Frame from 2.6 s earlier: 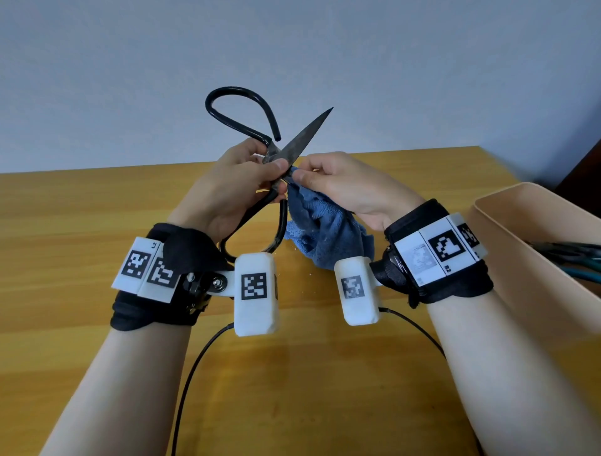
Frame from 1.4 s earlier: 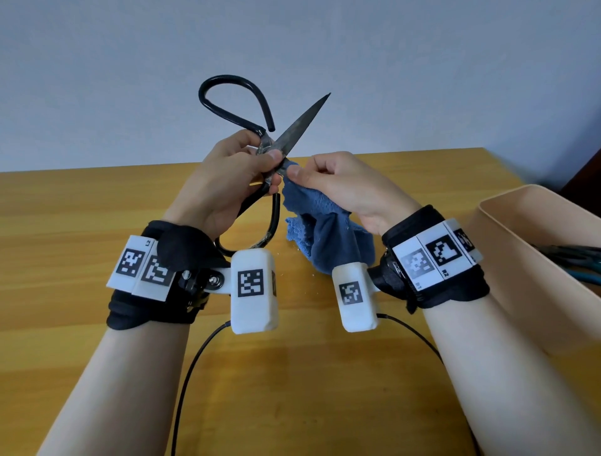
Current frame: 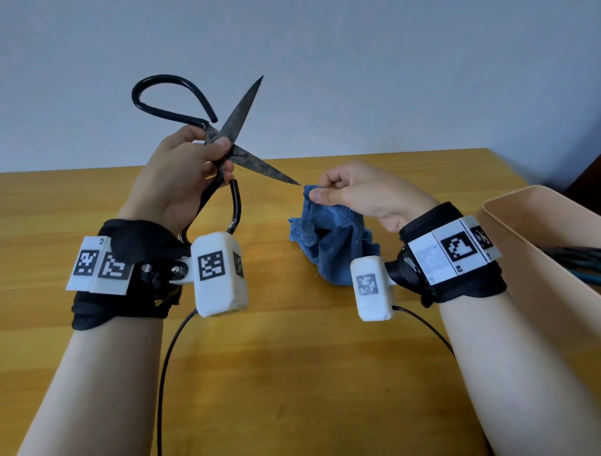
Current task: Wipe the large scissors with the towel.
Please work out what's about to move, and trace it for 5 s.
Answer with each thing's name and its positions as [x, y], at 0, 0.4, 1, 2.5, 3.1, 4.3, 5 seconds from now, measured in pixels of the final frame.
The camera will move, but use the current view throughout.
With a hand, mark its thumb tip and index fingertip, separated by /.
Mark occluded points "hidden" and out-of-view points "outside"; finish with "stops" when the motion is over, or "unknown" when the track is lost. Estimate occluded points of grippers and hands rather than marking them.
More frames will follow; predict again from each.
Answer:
large black-handled scissors: [221, 141] [230, 145] [245, 149] [283, 167] [280, 165] [271, 158] [272, 160]
blue towel: [331, 235] [325, 222] [329, 236] [323, 232] [324, 232] [319, 222] [321, 227]
left hand: [230, 145]/[220, 145] [239, 149]/[226, 147] [253, 152]/[244, 150] [289, 171]/[283, 165] [285, 167]/[278, 163] [274, 159]/[266, 159] [278, 157]/[271, 160]
right hand: [305, 194]/[316, 206] [307, 164]/[300, 177] [306, 194]/[313, 191] [292, 194]/[292, 191] [292, 196]/[294, 189] [318, 187]/[287, 168] [291, 182]/[297, 194]

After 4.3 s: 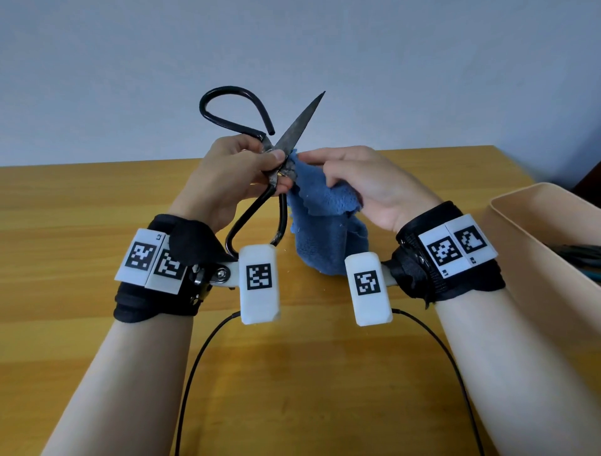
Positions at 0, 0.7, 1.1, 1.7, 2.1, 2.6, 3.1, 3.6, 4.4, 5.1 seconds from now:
large black-handled scissors: [276, 153] [278, 155] [276, 153] [289, 150] [286, 155] [301, 153] [301, 150] [302, 151] [304, 148] [301, 139]
left hand: [280, 154]/[271, 154] [284, 152]/[276, 155] [282, 151]/[278, 153] [289, 161]/[278, 174] [284, 164]/[268, 179] [297, 162]/[283, 175] [295, 160]/[286, 173] [294, 161]/[282, 177] [298, 159]/[285, 175] [293, 152]/[286, 166]
right hand: [324, 183]/[293, 164] [296, 177]/[302, 190] [296, 168]/[296, 184] [302, 164]/[308, 188] [315, 188]/[302, 181] [308, 178]/[306, 178] [305, 173]/[295, 179] [304, 169]/[297, 178] [307, 176]/[298, 176] [308, 174]/[302, 170]

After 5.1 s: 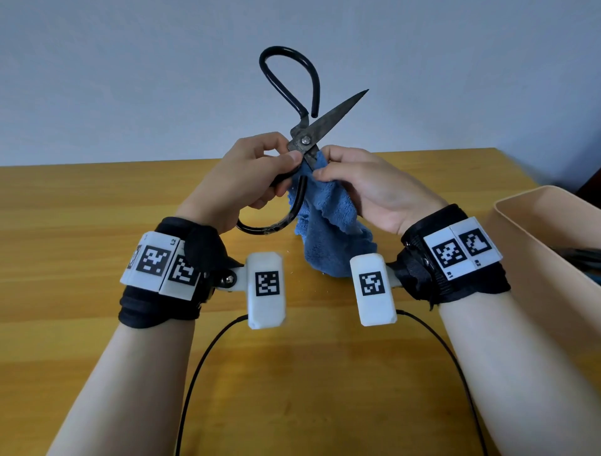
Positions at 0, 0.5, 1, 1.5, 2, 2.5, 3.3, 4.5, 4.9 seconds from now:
large black-handled scissors: [305, 140] [299, 136] [290, 134] [281, 132] [274, 128] [259, 124] [287, 144] [289, 145] [276, 135]
blue towel: [329, 219] [327, 220] [328, 224] [329, 223] [327, 224] [332, 230] [314, 220] [323, 221] [323, 226]
left hand: [297, 153]/[290, 167] [292, 150]/[282, 164] [284, 147]/[275, 160] [276, 145]/[264, 160] [269, 141]/[258, 158] [255, 138]/[244, 153] [280, 154]/[270, 168] [282, 153]/[272, 167] [267, 145]/[261, 159]
right hand: [311, 175]/[306, 171] [307, 170]/[303, 170] [304, 159]/[297, 181] [302, 159]/[300, 182] [304, 169]/[301, 180] [302, 186]/[307, 199] [318, 160]/[301, 168] [305, 169]/[297, 167] [303, 176]/[295, 169]

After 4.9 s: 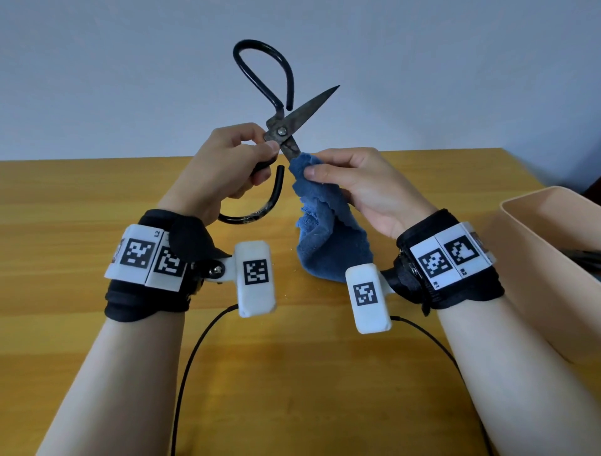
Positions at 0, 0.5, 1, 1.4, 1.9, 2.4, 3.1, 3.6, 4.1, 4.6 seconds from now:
large black-handled scissors: [282, 132] [245, 126] [296, 141] [308, 148] [314, 158] [305, 157] [302, 152] [313, 154] [314, 156] [308, 159]
left hand: [273, 142]/[266, 156] [239, 138]/[232, 153] [288, 153]/[281, 165] [299, 158]/[286, 173] [305, 166]/[291, 178] [296, 165]/[284, 177] [295, 160]/[281, 173] [304, 163]/[291, 175] [306, 166]/[293, 175] [297, 167]/[282, 181]
right hand: [308, 174]/[300, 167] [311, 201]/[305, 194] [334, 141]/[313, 154] [310, 169]/[308, 173] [315, 172]/[316, 176] [321, 162]/[313, 179] [323, 178]/[319, 169] [315, 168]/[313, 179] [314, 167]/[315, 180] [308, 175]/[304, 183]

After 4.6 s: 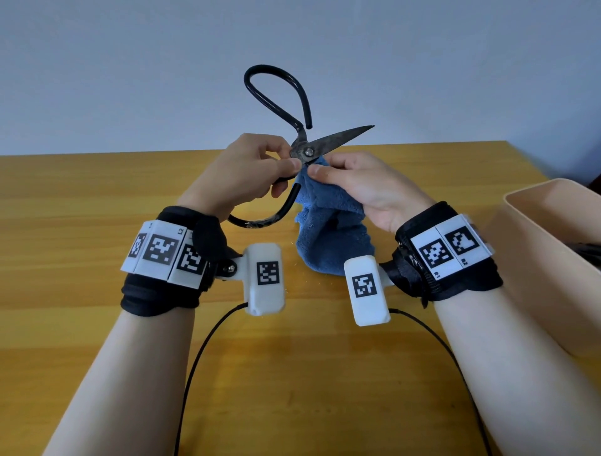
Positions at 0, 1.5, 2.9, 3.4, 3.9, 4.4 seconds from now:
large black-handled scissors: [309, 151] [275, 128] [301, 149] [308, 152] [311, 152] [297, 145]
blue towel: [331, 220] [331, 226] [325, 186] [327, 187] [332, 190] [325, 186]
left hand: [297, 159]/[282, 174] [268, 136]/[261, 151] [306, 158]/[290, 171] [311, 162]/[294, 174] [308, 161]/[284, 174] [308, 149]/[276, 175]
right hand: [308, 168]/[305, 176] [306, 185]/[307, 189] [333, 149]/[335, 132] [336, 147]/[337, 137] [340, 150]/[338, 137] [334, 145]/[334, 126]

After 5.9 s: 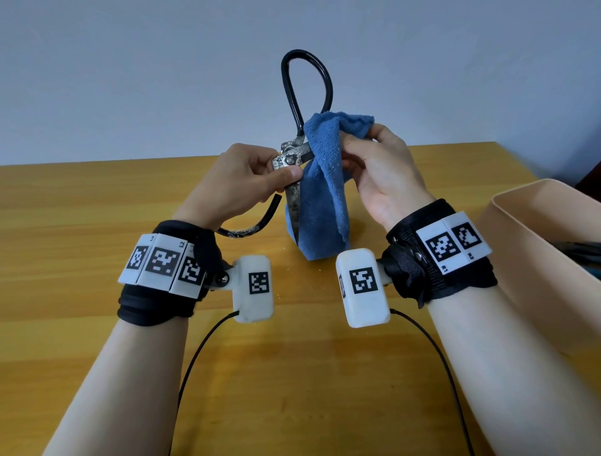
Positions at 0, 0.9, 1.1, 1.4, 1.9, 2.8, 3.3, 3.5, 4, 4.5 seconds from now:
large black-handled scissors: [292, 158] [291, 159] [287, 161] [284, 166] [285, 168] [279, 171] [292, 171] [289, 171] [274, 166] [280, 175]
blue towel: [325, 185] [332, 181] [343, 181] [344, 182] [343, 188] [337, 191] [340, 192] [339, 192] [347, 188] [321, 208]
left hand: [301, 166]/[277, 189] [302, 169]/[276, 190] [297, 171]/[267, 193] [294, 175]/[262, 193] [300, 177]/[259, 190] [260, 141]/[254, 164] [293, 159]/[256, 185] [303, 182]/[266, 174] [288, 178]/[241, 183] [291, 185]/[260, 188]
right hand: [335, 137]/[343, 128] [352, 133]/[360, 120] [370, 134]/[380, 120] [357, 124]/[359, 118] [354, 143]/[357, 131] [347, 149]/[347, 137] [354, 156]/[332, 135] [354, 157]/[328, 133] [369, 145]/[358, 133] [303, 178]/[302, 175]

